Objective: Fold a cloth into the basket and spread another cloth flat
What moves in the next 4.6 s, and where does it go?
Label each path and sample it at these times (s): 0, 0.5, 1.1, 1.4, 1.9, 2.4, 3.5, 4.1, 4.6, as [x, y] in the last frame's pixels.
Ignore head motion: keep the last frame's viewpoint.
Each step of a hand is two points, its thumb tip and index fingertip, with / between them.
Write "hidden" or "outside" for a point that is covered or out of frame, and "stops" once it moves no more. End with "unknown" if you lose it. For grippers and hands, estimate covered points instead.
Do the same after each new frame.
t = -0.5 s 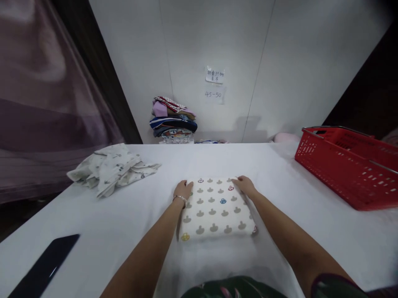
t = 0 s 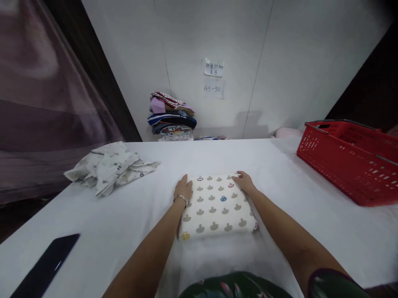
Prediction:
left hand: [190, 181]/[186, 175] [208, 177]/[210, 176] [207, 176]/[208, 177] [207, 178]/[210, 178] [208, 182]/[210, 183] [210, 177]/[209, 179] [210, 179]/[213, 175] [214, 185]/[207, 175] [212, 196]/[205, 183]
right hand: [233, 177]/[236, 172] [229, 177]/[227, 175] [229, 174]/[228, 175] [230, 175]/[227, 175] [230, 176]/[228, 178] [230, 176]/[227, 175] [226, 176]/[224, 170] [218, 188]/[218, 175] [240, 183]/[239, 177]

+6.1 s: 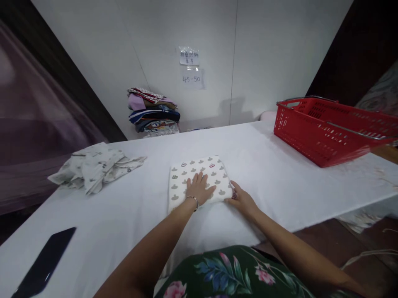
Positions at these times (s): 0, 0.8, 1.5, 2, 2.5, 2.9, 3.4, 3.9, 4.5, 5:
cream cloth with mushroom print: [199, 181] [197, 182] [198, 186] [198, 186] [199, 184] [199, 185] [200, 191] stops
left hand: [215, 186]/[206, 175] [207, 201]/[200, 184] [174, 214]/[166, 199] [174, 205]/[171, 202] [174, 201]/[169, 199] [175, 194]/[174, 200] [169, 192]/[174, 199] [172, 186]/[180, 191] [177, 184]/[175, 186] [195, 178]/[189, 176]
right hand: [227, 200]/[230, 182] [216, 205]/[212, 188] [228, 188]/[233, 181] [225, 186]/[231, 181] [225, 186]/[232, 178] [224, 186]/[229, 178] [226, 180]/[233, 174] [218, 175]/[227, 171] [216, 175]/[219, 163] [200, 177]/[197, 160]

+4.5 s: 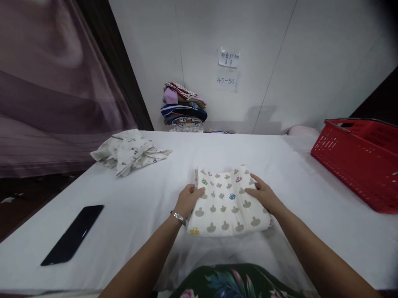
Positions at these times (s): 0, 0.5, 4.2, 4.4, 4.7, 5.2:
cream cloth with mushroom print: [228, 203] [231, 205] outside hidden hidden hidden
left hand: [204, 188]/[200, 189] [227, 187]/[218, 182] unknown
right hand: [247, 188]/[249, 174] [232, 188]/[230, 167] outside unknown

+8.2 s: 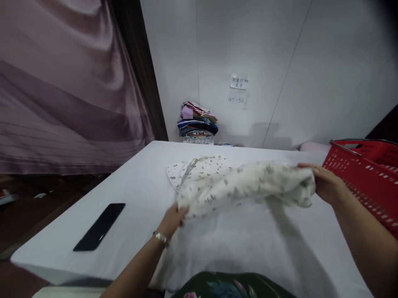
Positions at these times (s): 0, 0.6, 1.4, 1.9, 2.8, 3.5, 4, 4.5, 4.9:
white cloth with small leaf print: [239, 184] [245, 210] [245, 212] [231, 212] [230, 215] [262, 175] [267, 181] [257, 135] [228, 171]
left hand: [186, 205]/[184, 208] [234, 197]/[240, 187] [154, 175]/[153, 173] [153, 208]/[160, 206] [200, 217]/[196, 207] [244, 141]/[241, 139] [252, 190]/[243, 189] unknown
right hand: [310, 168]/[299, 165] [288, 220]/[277, 208] [332, 215]/[329, 214] [313, 256]/[301, 246] [241, 193]/[238, 194] [300, 161]/[295, 156] [287, 165]/[283, 158] [312, 125]/[317, 121] [227, 201]/[224, 203]

